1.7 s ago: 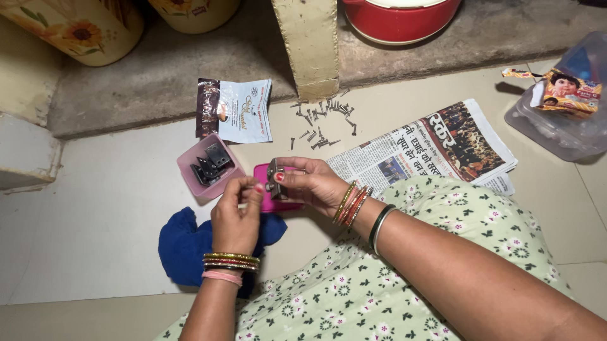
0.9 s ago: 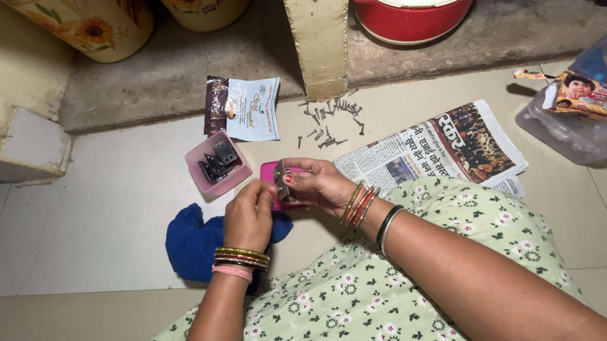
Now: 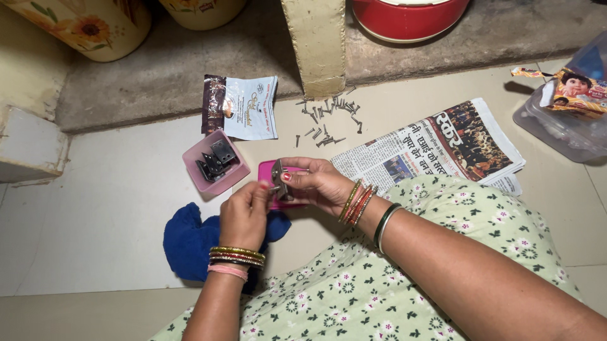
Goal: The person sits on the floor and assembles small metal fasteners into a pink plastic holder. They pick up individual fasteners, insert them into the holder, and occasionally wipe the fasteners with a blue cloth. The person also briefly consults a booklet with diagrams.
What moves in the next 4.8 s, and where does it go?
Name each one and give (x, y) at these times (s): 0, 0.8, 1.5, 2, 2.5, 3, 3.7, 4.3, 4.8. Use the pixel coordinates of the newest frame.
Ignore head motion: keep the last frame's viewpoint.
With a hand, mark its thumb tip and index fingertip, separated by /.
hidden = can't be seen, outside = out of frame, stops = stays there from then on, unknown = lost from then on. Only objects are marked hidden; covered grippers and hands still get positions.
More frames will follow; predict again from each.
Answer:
grey metal hinge piece: (280, 180) (284, 180) (276, 197) (276, 190) (272, 191) (276, 188) (299, 170) (278, 186) (283, 180)
short silver bolt: (273, 190) (252, 191) hidden hidden hidden hidden hidden hidden hidden
left hand: (266, 181)/(268, 188) (237, 184)/(253, 187) (254, 188)/(253, 182) (265, 189)/(258, 180) (259, 188)/(254, 182) (265, 187)/(263, 192) (260, 211)/(262, 201) (275, 192)/(265, 177) (278, 190)/(265, 191)
right hand: (287, 177)/(279, 163) (290, 175)/(280, 164) (284, 196)/(266, 177) (282, 187)/(265, 177) (279, 198)/(263, 174) (281, 206)/(268, 174) (304, 163)/(294, 161) (288, 180)/(282, 191) (288, 189)/(287, 176)

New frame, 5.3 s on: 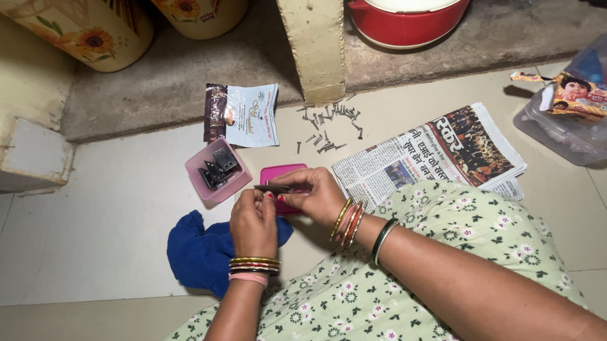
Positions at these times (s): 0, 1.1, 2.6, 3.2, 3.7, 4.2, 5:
left hand: (268, 196)/(261, 202) (281, 214)/(257, 178) (259, 191)/(259, 202) (263, 192)/(261, 203) (270, 195)/(261, 196) (270, 192)/(260, 193) (264, 188)/(256, 197)
right hand: (284, 200)/(274, 184) (285, 198)/(278, 182) (277, 216)/(265, 187) (277, 208)/(264, 180) (283, 206)/(270, 177) (281, 205)/(269, 176) (278, 210)/(262, 181)

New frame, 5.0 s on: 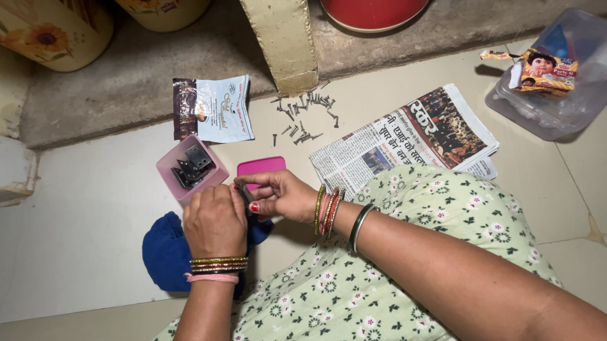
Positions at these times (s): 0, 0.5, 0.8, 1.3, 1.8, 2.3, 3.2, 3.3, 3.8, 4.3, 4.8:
grey metal hinge piece: (245, 194) (247, 190) (251, 194) (258, 189) (259, 193) (258, 196) (254, 197) (253, 195) stops
dark flat metal plate with holes: (243, 194) (245, 190) (249, 195) (255, 190) (258, 194) (256, 197) (252, 199) (250, 197) (247, 192) stops
left hand: (235, 187)/(228, 197) (244, 193)/(235, 199) (229, 185)/(235, 181) (249, 192)/(240, 188) (249, 188)/(240, 195) (245, 191)/(242, 202) (236, 193)/(247, 207) (232, 187)/(246, 204) (234, 188)/(237, 194) (237, 191)/(234, 187) (225, 185)/(233, 200)
right hand: (253, 208)/(235, 180) (257, 204)/(241, 177) (262, 186)/(245, 181) (264, 195)/(246, 192) (266, 192)/(252, 197) (265, 195)/(247, 196) (259, 190)/(252, 187) (259, 189)/(252, 191) (258, 188)/(250, 193) (260, 190)/(249, 192) (259, 195)/(250, 186)

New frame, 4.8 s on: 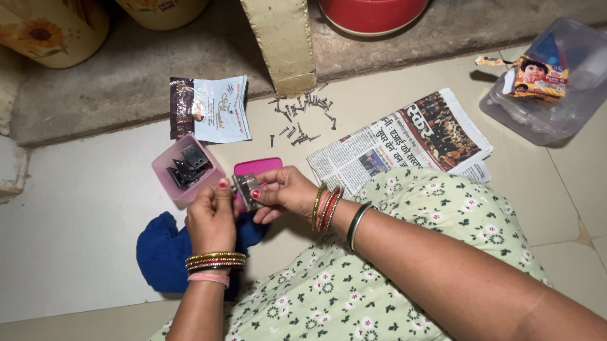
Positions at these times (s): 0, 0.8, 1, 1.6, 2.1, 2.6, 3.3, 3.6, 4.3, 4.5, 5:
grey metal hinge piece: (249, 191) (248, 195) (249, 186) (250, 189) (251, 186) (251, 182) (257, 185) (268, 177) (264, 188) (268, 179) (275, 171)
dark flat metal plate with holes: (243, 193) (242, 197) (245, 188) (247, 190) (248, 187) (248, 183) (249, 188) (262, 179) (256, 194) (224, 184) (233, 200)
short silver bolt: (232, 189) hidden hidden (237, 186) (239, 183) (239, 180) (230, 189) (237, 200) (244, 184) (246, 179) (251, 168)
blue cloth: (169, 254) (169, 254) (169, 254) (169, 254) (169, 254) (169, 254) (169, 254) (169, 254) (169, 254) (169, 254) (214, 251)
left hand: (224, 184)/(231, 199) (220, 185)/(226, 192) (230, 184)/(228, 182) (227, 185)/(236, 196) (232, 186)/(230, 179) (239, 188)/(235, 179) (220, 186)/(230, 199) (232, 207)/(225, 196) (265, 207)/(255, 191) (218, 196)/(218, 198) (190, 208)/(181, 204)
right hand: (257, 194)/(248, 186) (255, 199)/(246, 195) (258, 189)/(250, 184) (260, 192)/(252, 185) (262, 191)/(253, 184) (262, 188)/(252, 184) (264, 194)/(253, 185) (274, 180)/(271, 171) (271, 195)/(264, 176) (276, 178)/(272, 164) (283, 171)/(273, 164)

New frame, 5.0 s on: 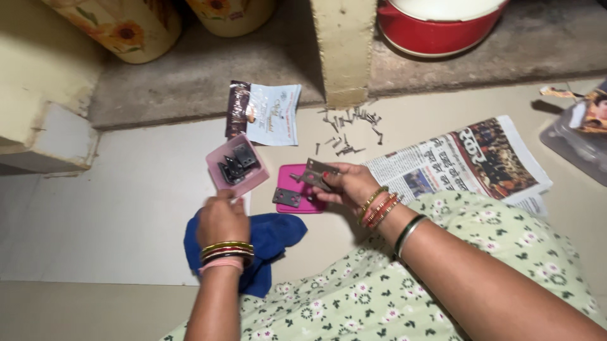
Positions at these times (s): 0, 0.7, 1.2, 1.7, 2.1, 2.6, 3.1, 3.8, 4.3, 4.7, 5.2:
grey metal hinge piece: (320, 175) (300, 193) (285, 197) (292, 198) (297, 199) (296, 180) hidden hidden (298, 183) stops
blue cloth: (256, 244) (288, 226) (288, 231) (316, 228) (315, 233) (304, 236) (313, 237) (318, 237) (280, 237) (284, 231) (314, 241)
left hand: (238, 200)/(230, 196) (278, 194)/(273, 181) (273, 193)/(269, 181) (305, 202)/(297, 187) (293, 196)/(286, 181) (326, 215)/(325, 203) (300, 196)/(297, 186) (308, 203)/(302, 188) (236, 184)/(243, 180) (245, 180)/(246, 177) (300, 187)/(286, 180)
right hand: (328, 176)/(318, 168) (311, 175)/(296, 177) (303, 186)/(290, 188) (306, 183)/(298, 178) (304, 189)/(296, 184) (311, 177)/(301, 179) (309, 182)/(297, 178) (310, 180)/(300, 176) (310, 181)/(293, 173) (311, 184)/(303, 175) (306, 197)/(295, 196)

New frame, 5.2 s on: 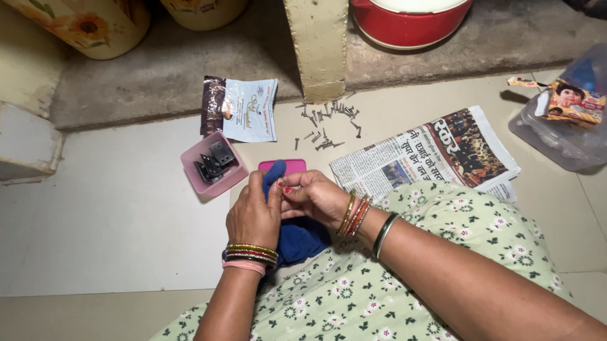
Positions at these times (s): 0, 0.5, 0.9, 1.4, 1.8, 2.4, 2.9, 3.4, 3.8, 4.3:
grey metal hinge piece: (280, 178) (277, 179) (274, 198) (308, 162) (308, 185) hidden hidden (340, 190) (317, 204) (316, 194)
dark flat metal plate with holes: (265, 193) (265, 193) (265, 193) (265, 193) (265, 193) (269, 199) (273, 205) (316, 152) (280, 190) hidden
blue cloth: (292, 235) (267, 236) (285, 230) (211, 258) (192, 258) (208, 257) (233, 251) (241, 257) (184, 255) (184, 255)
pink plastic lid: (285, 170) (285, 170) (285, 170) (285, 170) (285, 170) (263, 185) (266, 183) (271, 191) stops
left hand: (278, 181)/(263, 174) (223, 172)/(232, 187) (260, 165)/(264, 185) (195, 202)/(181, 204) (248, 222)/(262, 187) (279, 197)/(269, 192) (259, 172)/(277, 181) (236, 218)/(224, 219) (281, 196)/(275, 192) (267, 211)/(262, 186)
right hand: (285, 191)/(273, 190) (290, 175)/(285, 172) (274, 197)/(274, 193) (311, 143)/(307, 147) (307, 175)/(305, 170) (284, 186)/(277, 191) (282, 186)/(279, 187) (326, 145)/(321, 149) (292, 178)/(286, 177) (293, 177)/(302, 176)

